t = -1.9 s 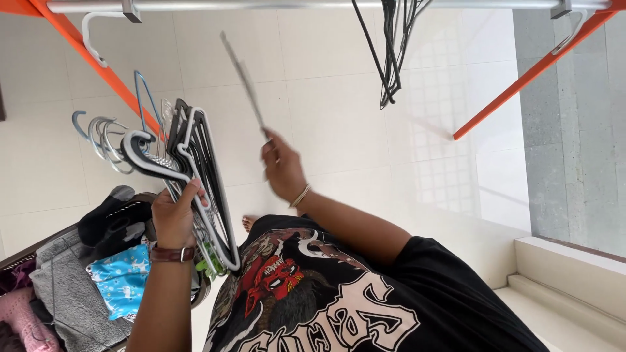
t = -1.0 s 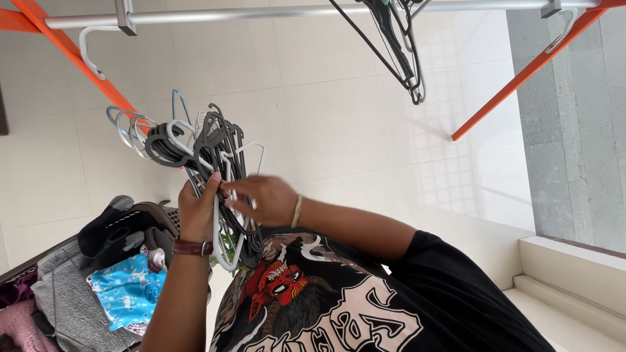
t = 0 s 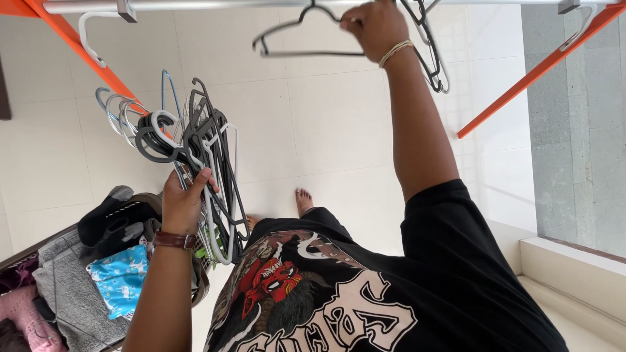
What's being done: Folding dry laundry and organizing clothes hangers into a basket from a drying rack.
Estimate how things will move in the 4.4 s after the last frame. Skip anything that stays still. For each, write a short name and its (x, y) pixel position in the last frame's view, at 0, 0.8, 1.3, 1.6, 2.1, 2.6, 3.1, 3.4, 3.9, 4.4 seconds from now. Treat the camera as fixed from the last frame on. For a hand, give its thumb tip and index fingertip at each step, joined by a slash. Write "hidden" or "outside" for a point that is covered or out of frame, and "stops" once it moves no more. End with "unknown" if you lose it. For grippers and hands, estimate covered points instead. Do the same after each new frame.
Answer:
large bundle of mixed hangers: (196, 166) (240, 175) (218, 172) (214, 172) (208, 178) (205, 179) (182, 171) (143, 248) outside outside
black plastic hanger: (321, 34) (272, 159) hidden hidden hidden hidden hidden hidden hidden hidden
small bunch of black and gray hangers: (428, 47) (428, 47) (394, 41) (390, 44) (402, 30) (396, 68) (160, 193) (73, 323) outside outside
left hand: (208, 167)/(202, 174) (254, 193)/(246, 184) (242, 188)/(227, 174) (237, 191)/(223, 182) (231, 196)/(209, 187) (222, 192)/(212, 183) (196, 205)/(170, 204) (157, 291)/(114, 297) outside outside
right hand: (345, 25)/(348, 31) (289, 113)/(288, 97) (391, 52)/(397, 49) (367, 27)/(411, 18) (396, 31)/(400, 35) (390, 92)/(398, 90) (214, 215)/(186, 181) (153, 322)/(117, 303) outside outside

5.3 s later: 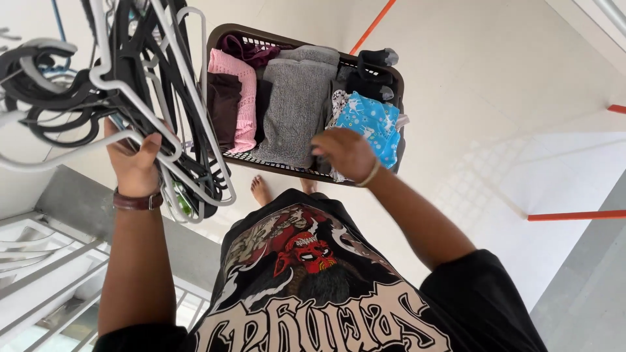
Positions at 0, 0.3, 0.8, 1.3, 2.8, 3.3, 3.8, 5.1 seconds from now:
large bundle of mixed hangers: (137, 93) (214, 81) (294, 115) (284, 119) (261, 167) (265, 153) (268, 141) (288, 116)
small bunch of black and gray hangers: (152, 98) (226, 83) hidden hidden hidden hidden hidden hidden
thin wire hanger: (318, 147) (381, 109) (322, 88) hidden hidden hidden hidden hidden
black sock with gray toe: (376, 61) (376, 61) (376, 61) (376, 61) (376, 61) (352, 41) outside (367, 50)
left hand: (159, 137)/(126, 102) (212, 116)/(195, 84) (281, 130)/(288, 131) (250, 132)/(262, 128) unknown
right hand: (314, 149)/(318, 149) (394, 47)/(389, 32) (340, 55)/(337, 53) (327, 63)/(330, 55) (357, 90)/(352, 81) (342, 86)/(342, 78) (401, 27)/(403, 25) (371, 103)/(354, 99)

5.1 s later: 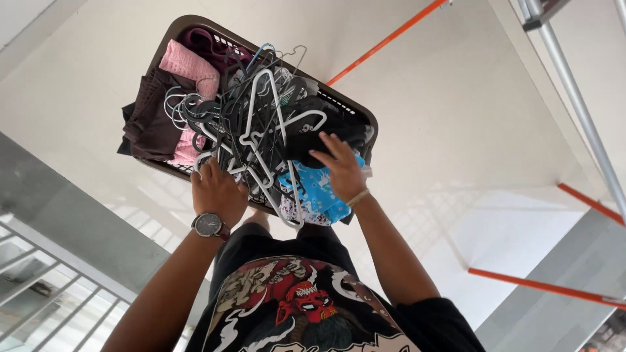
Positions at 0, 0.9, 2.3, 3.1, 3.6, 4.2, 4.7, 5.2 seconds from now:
large bundle of mixed hangers: (249, 132) (247, 127) (248, 117) (238, 125) (247, 149) (244, 155) (241, 150) (239, 156)
black sock with gray toe: (311, 142) (358, 125) (343, 110) (342, 118) stops
left hand: (242, 188)/(224, 182) (241, 172)/(222, 168) (241, 172)/(229, 164) (227, 169)/(202, 153) (245, 170)/(207, 137) (201, 145)/(206, 127) (202, 151)/(214, 119) (174, 129)/(161, 104)
right hand: (331, 157)/(313, 150) (358, 142)/(371, 131) (330, 119)/(337, 117) (237, 109)/(245, 96) (241, 140)/(254, 119) (245, 151)/(258, 129) (240, 141)/(255, 120) (322, 147)/(328, 130)

